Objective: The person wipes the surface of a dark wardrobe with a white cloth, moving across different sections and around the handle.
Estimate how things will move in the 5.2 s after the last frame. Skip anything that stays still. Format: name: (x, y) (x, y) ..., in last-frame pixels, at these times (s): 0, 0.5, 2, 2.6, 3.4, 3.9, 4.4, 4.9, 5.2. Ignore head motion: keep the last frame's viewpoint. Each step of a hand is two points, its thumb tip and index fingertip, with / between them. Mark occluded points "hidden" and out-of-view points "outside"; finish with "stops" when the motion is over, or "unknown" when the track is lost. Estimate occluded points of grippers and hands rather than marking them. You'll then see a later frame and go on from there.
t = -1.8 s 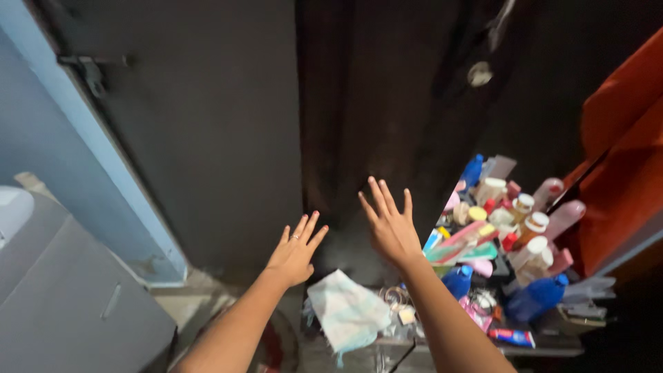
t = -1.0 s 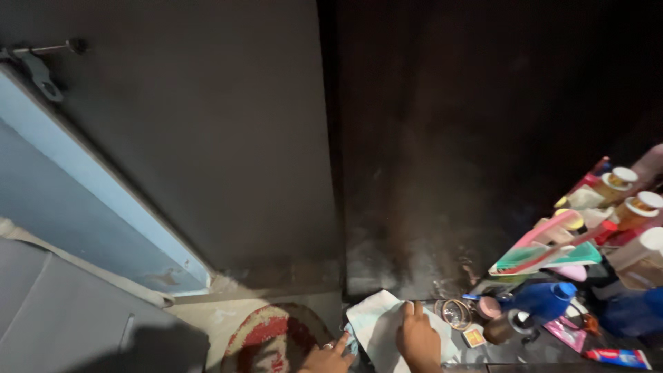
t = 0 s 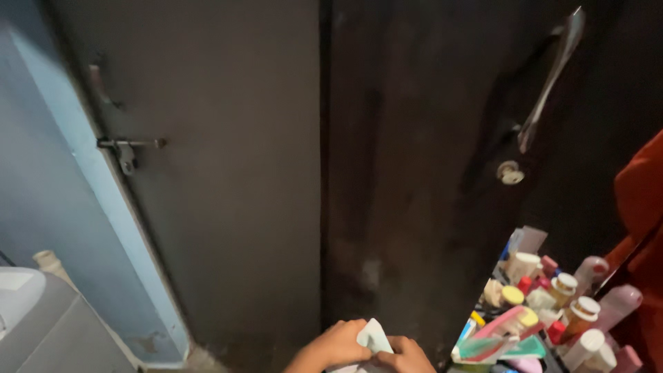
white and light blue cloth: (371, 350) (389, 315) (434, 135) (425, 185) (418, 187) (432, 120) (415, 229) (437, 126) (426, 187)
left hand: (366, 355)/(365, 339) (387, 286)/(412, 284) (330, 133)/(297, 102) (336, 143)/(322, 116) (328, 150)/(315, 124) (330, 159)/(315, 132) (328, 159)/(317, 134) stops
right hand: (379, 359)/(375, 349) (421, 294)/(436, 255) (408, 182)/(410, 107) (382, 252)/(368, 194) (377, 238)/(369, 186) (373, 161)/(403, 101) (370, 256)/(383, 221) (391, 186)/(383, 129) (389, 233)/(377, 187)

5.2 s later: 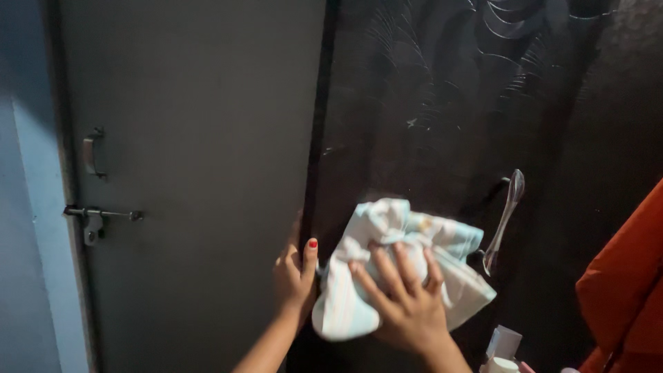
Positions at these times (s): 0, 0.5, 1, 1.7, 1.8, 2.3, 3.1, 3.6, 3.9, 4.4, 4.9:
white and light blue cloth: (399, 267) (422, 250) (403, 309) (395, 218) (386, 228) (363, 292) (359, 295) (385, 195) (426, 238) (367, 216) (418, 241)
left hand: (312, 238)/(298, 213) (314, 239)/(295, 216) (313, 237)/(297, 212) (318, 242)/(304, 212) (305, 237)/(307, 213) (289, 234)/(313, 222) (309, 234)/(312, 223) (303, 236)/(304, 220) (306, 233)/(305, 222) (302, 236)/(301, 223) (306, 229)/(303, 208)
right hand: (364, 308)/(356, 265) (383, 288)/(376, 243) (362, 324)/(358, 302) (354, 250)/(344, 210) (355, 259)/(337, 224) (324, 324)/(314, 293) (325, 319)/(314, 284) (348, 239)/(344, 180) (368, 258)/(411, 212) (328, 258)/(322, 202) (365, 257)/(397, 216)

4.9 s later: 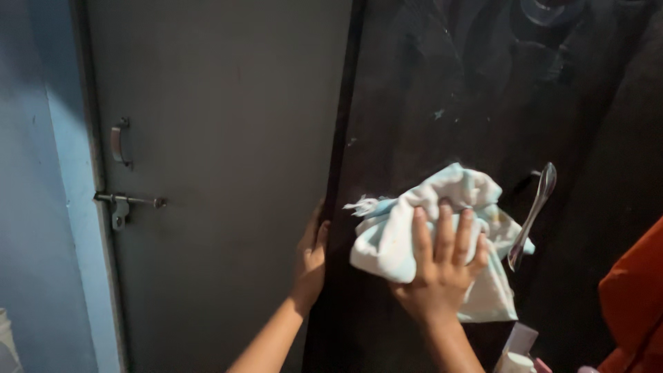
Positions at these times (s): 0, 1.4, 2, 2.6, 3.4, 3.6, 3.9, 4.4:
white and light blue cloth: (443, 236) (413, 188) (398, 257) (471, 213) (386, 198) (369, 251) (363, 284) (392, 261)
left hand: (326, 221)/(323, 200) (319, 220)/(321, 208) (324, 232)/(323, 211) (322, 226)/(320, 202) (318, 236)/(312, 217) (317, 233)/(330, 213) (309, 178)/(299, 154) (396, 128)/(408, 76)
right hand: (387, 251)/(422, 210) (364, 214)/(377, 162) (353, 272)/(368, 232) (410, 235)/(448, 187) (335, 221)/(349, 171) (323, 274)/(330, 230) (327, 305)/(325, 271) (352, 290)/(359, 244)

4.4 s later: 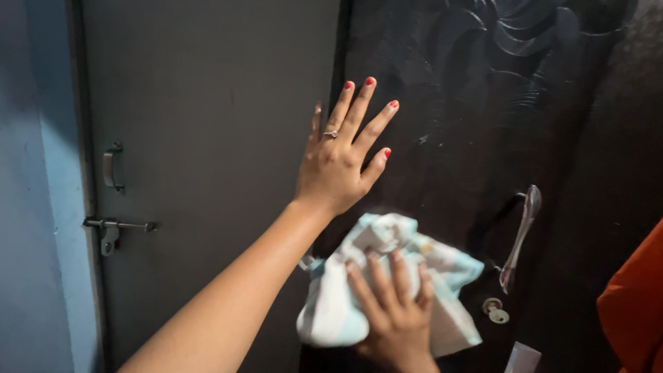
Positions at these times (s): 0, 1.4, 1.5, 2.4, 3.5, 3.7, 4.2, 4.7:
white and light blue cloth: (386, 283) (440, 257) (412, 264) (447, 285) (429, 281) (378, 272) (388, 311) (387, 250)
left hand: (386, 152)/(394, 105) (377, 152)/(390, 107) (376, 152)/(389, 107) (374, 148)/(389, 107) (374, 147)/(391, 107) (370, 147)/(387, 108) stops
right hand: (347, 313)/(353, 266) (385, 268)/(428, 229) (360, 276)/(397, 235) (394, 295)/(446, 258) (374, 289)/(417, 249) (336, 303)/(350, 248) (356, 343)/(357, 291) (348, 279)/(352, 228)

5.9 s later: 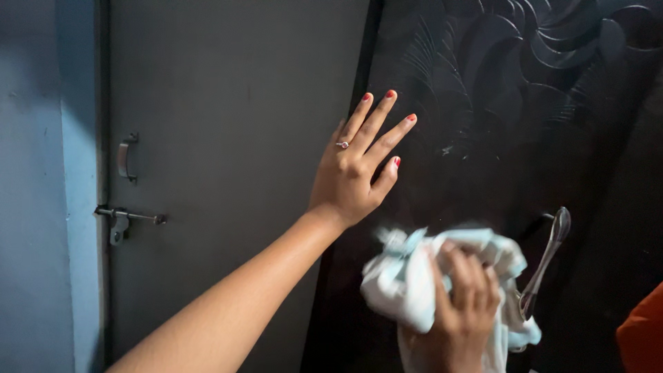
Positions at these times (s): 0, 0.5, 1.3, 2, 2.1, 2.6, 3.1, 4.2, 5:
white and light blue cloth: (451, 290) (505, 202) (434, 291) (452, 283) (455, 289) (558, 264) (550, 283) (643, 232) (650, 258)
right hand: (400, 298)/(426, 252) (456, 196)/(509, 154) (393, 305)/(420, 266) (422, 290)/(448, 241) (436, 297)/(460, 251) (524, 279)/(566, 226) (544, 320)/(550, 275) (611, 255)/(612, 204) (602, 290)/(555, 248)

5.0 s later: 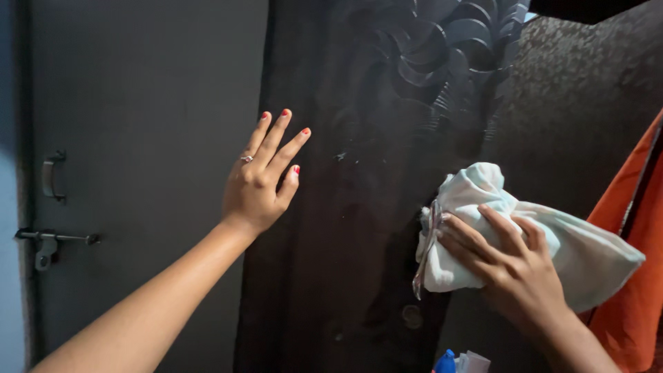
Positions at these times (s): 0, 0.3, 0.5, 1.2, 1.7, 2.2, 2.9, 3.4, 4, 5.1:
white and light blue cloth: (502, 236) (489, 295) (483, 311) (353, 312) (332, 252) (334, 228) (334, 230) (327, 211) (331, 224) (316, 242)
left hand: (291, 167)/(307, 133) (289, 169)/(304, 135) (290, 167)/(305, 134) (286, 168)/(300, 134) (287, 169)/(301, 136) (336, 290)/(335, 244) (384, 246)/(330, 196) (361, 222)/(344, 170) (368, 255)/(374, 205) (347, 286)/(358, 228)
right hand: (478, 268)/(438, 237) (454, 316)/(434, 290) (461, 337)/(444, 303) (351, 349)/(330, 296) (289, 281)/(312, 222) (309, 236)/(330, 186) (417, 205)/(433, 196) (419, 201)/(432, 197) (425, 206)/(438, 199) (423, 207)/(437, 196)

